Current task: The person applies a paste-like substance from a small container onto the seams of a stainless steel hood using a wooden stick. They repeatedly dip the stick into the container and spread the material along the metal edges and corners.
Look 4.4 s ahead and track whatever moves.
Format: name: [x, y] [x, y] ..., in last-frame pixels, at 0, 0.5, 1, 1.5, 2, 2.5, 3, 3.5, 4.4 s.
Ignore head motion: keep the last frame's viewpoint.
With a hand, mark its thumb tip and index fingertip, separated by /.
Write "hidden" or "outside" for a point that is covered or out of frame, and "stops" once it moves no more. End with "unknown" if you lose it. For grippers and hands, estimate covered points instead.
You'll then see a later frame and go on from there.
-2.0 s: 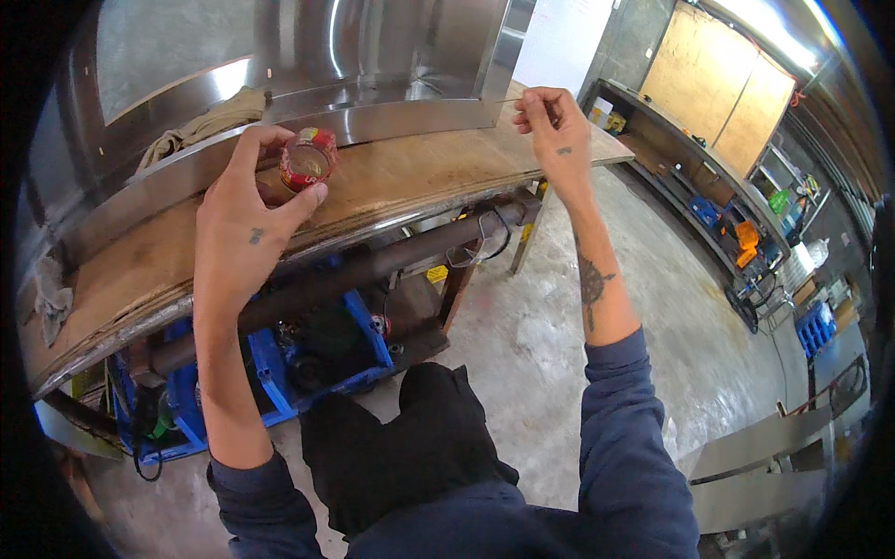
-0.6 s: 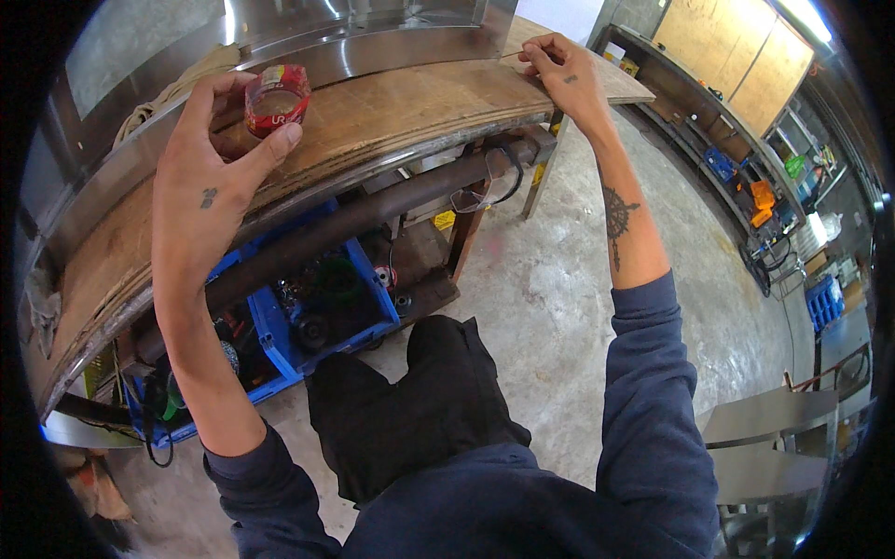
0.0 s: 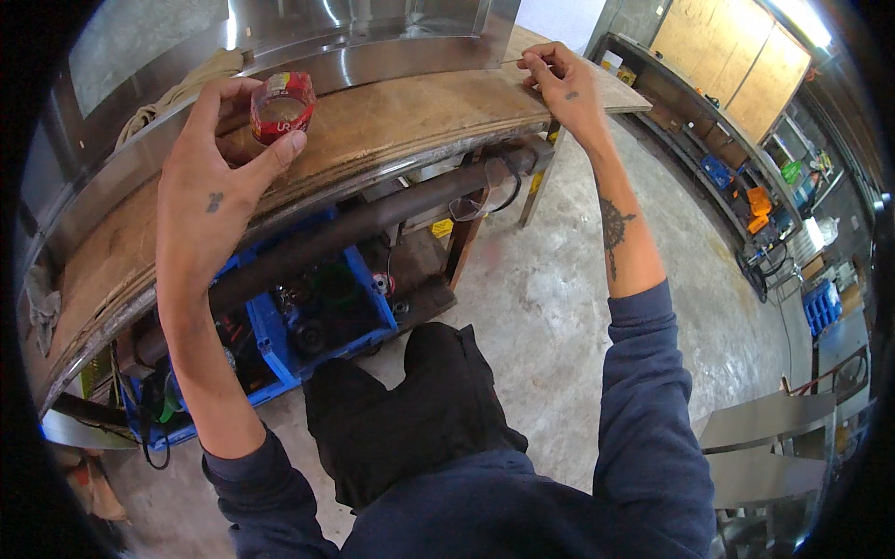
thin wooden stick: [509, 61] [505, 60] [507, 61] [412, 53] [303, 94] [514, 38] [505, 57] stops
right hand: [526, 55]/[524, 56] [523, 55]/[521, 56] [525, 55]/[523, 56] [442, 44]/[441, 44] [326, 82]/[328, 68] [539, 31]/[537, 36] [527, 49]/[524, 53] stops

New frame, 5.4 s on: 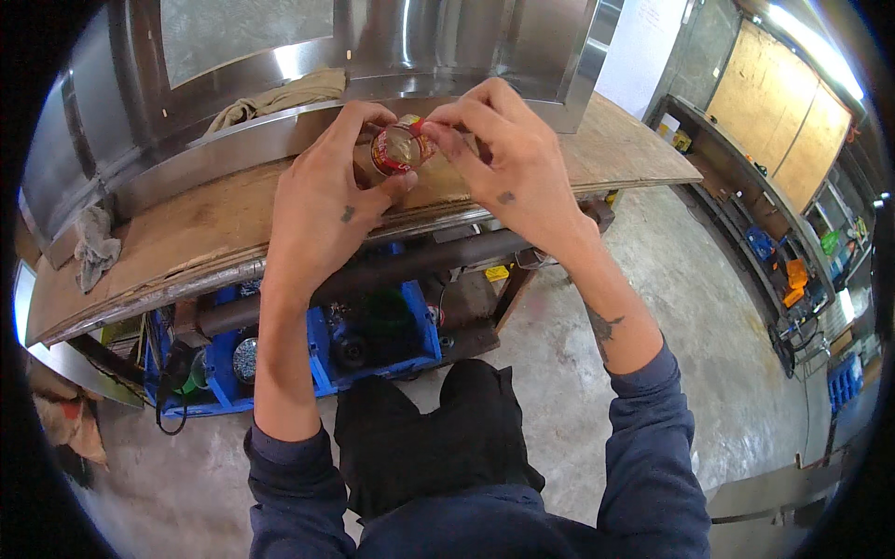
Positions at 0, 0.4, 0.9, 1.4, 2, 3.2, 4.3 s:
thin wooden stick: [417, 136] [485, 92] [587, 113] [580, 113] [578, 114] [419, 133] [580, 112]
left hand: [409, 183]/[384, 124] [406, 169]/[379, 117] [401, 163]/[379, 113] [402, 163]/[380, 113] [403, 163]/[381, 115] [410, 168]/[386, 117] [402, 164]/[379, 115]
right hand: [440, 131]/[438, 119] [511, 88]/[509, 89] [607, 105]/[608, 111] [596, 108]/[595, 114] [595, 109]/[593, 113] [440, 129]/[437, 115] [596, 105]/[595, 111]

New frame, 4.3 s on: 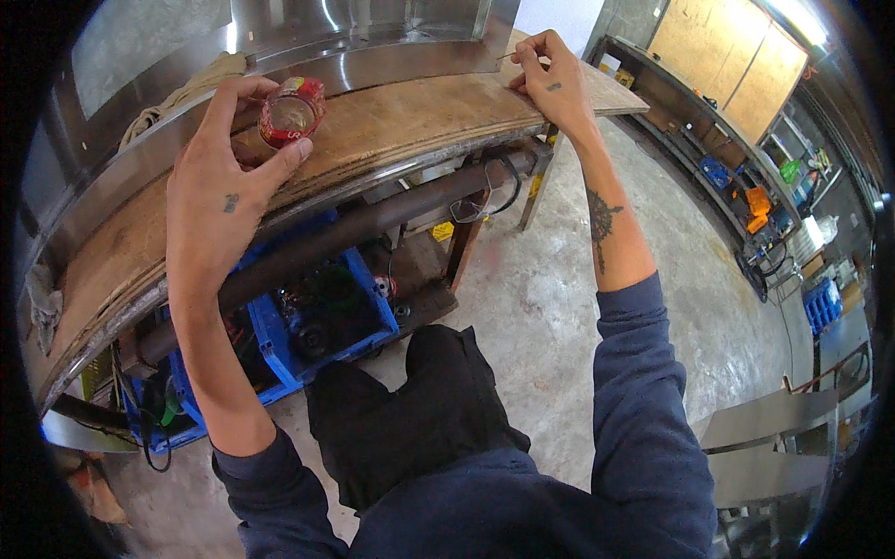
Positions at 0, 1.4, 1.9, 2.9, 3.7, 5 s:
thin wooden stick: [505, 55] [462, 38] [314, 103] [499, 51] [498, 53] [316, 95]
right hand: [522, 45]/[522, 52] [478, 43]/[482, 43] [337, 81]/[337, 70] [519, 48]/[522, 56] [515, 49]/[521, 56] [335, 77]/[338, 66]

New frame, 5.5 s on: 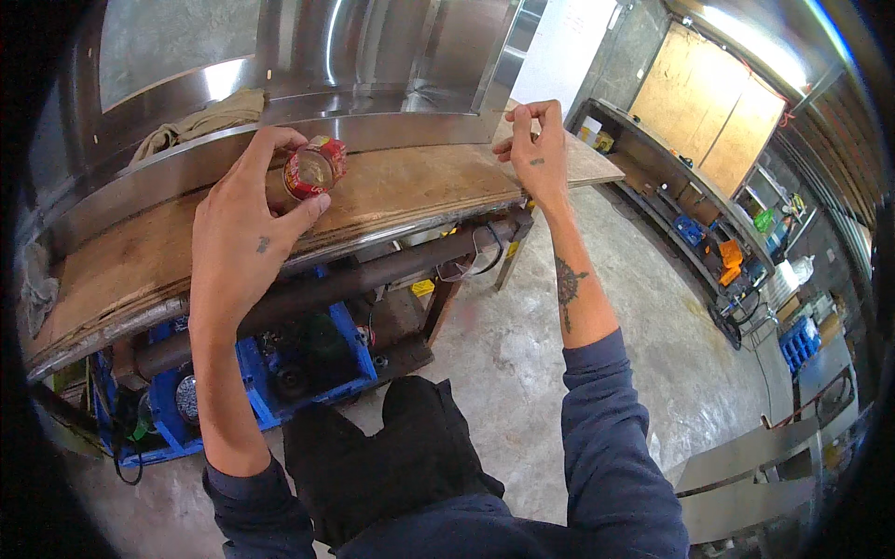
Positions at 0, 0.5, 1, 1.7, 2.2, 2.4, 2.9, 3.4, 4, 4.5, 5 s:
thin wooden stick: [499, 112] [492, 120] [490, 118] [492, 120] [490, 119] [490, 119] [511, 109] [335, 153] [490, 87] [497, 113] [498, 113]
right hand: [520, 104]/[523, 113] [504, 112]/[511, 121] [504, 111]/[509, 121] [506, 112]/[512, 121] [505, 113]/[511, 122] [504, 112]/[510, 121] [528, 107]/[533, 119] [361, 158]/[357, 142] [508, 93]/[510, 98] [508, 106]/[511, 116] [509, 106]/[512, 116]

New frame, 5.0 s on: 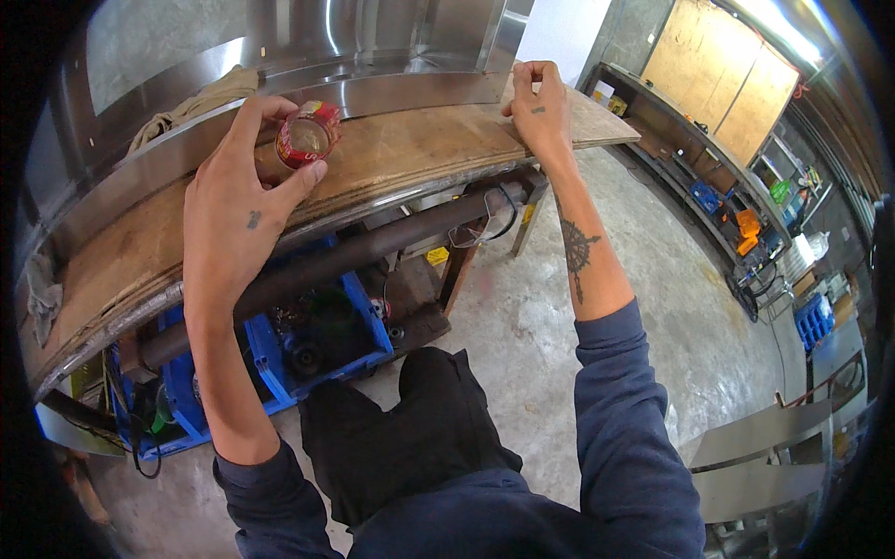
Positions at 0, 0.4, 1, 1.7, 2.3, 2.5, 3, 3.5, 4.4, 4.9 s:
small red-labeled paste container: [308, 134] [308, 135] [304, 134] [277, 140] hidden hidden hidden hidden hidden hidden
thin wooden stick: [506, 73] [506, 73] [510, 67] [452, 6] hidden hidden hidden hidden hidden hidden
left hand: [311, 165]/[289, 111] [314, 166]/[290, 112] [313, 163]/[287, 114] [300, 177]/[249, 122] unknown
right hand: [517, 65]/[521, 75] [517, 67]/[522, 77] [526, 66]/[525, 73] [485, 5]/[478, 1] unknown

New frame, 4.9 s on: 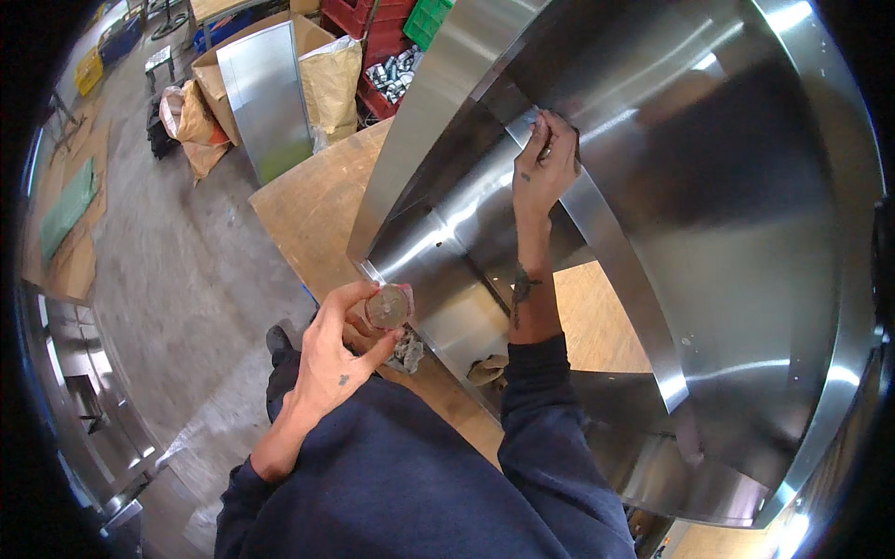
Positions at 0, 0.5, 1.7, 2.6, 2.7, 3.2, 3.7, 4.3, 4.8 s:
small red-labeled paste container: [389, 306] [397, 314] [394, 316] [443, 284] [440, 285] [434, 276] [441, 329] [439, 356] [441, 354]
thin wooden stick: [537, 110] hidden hidden [451, 286] [447, 291] [457, 295] hidden hidden hidden
left hand: [392, 338]/[370, 289] [401, 343]/[383, 298] [396, 343]/[379, 298] [427, 309]/[436, 266] [425, 310]/[434, 268] [434, 311]/[420, 257] [441, 356]/[433, 307] [437, 382]/[430, 335] [440, 380]/[433, 334]
right hand: [542, 118]/[547, 113] [535, 115]/[539, 110] [542, 129]/[547, 124] [464, 300]/[469, 286] [464, 302]/[469, 288] [478, 303]/[485, 295] [628, 260]/[628, 261] [617, 250]/[626, 249] [621, 251]/[626, 251]

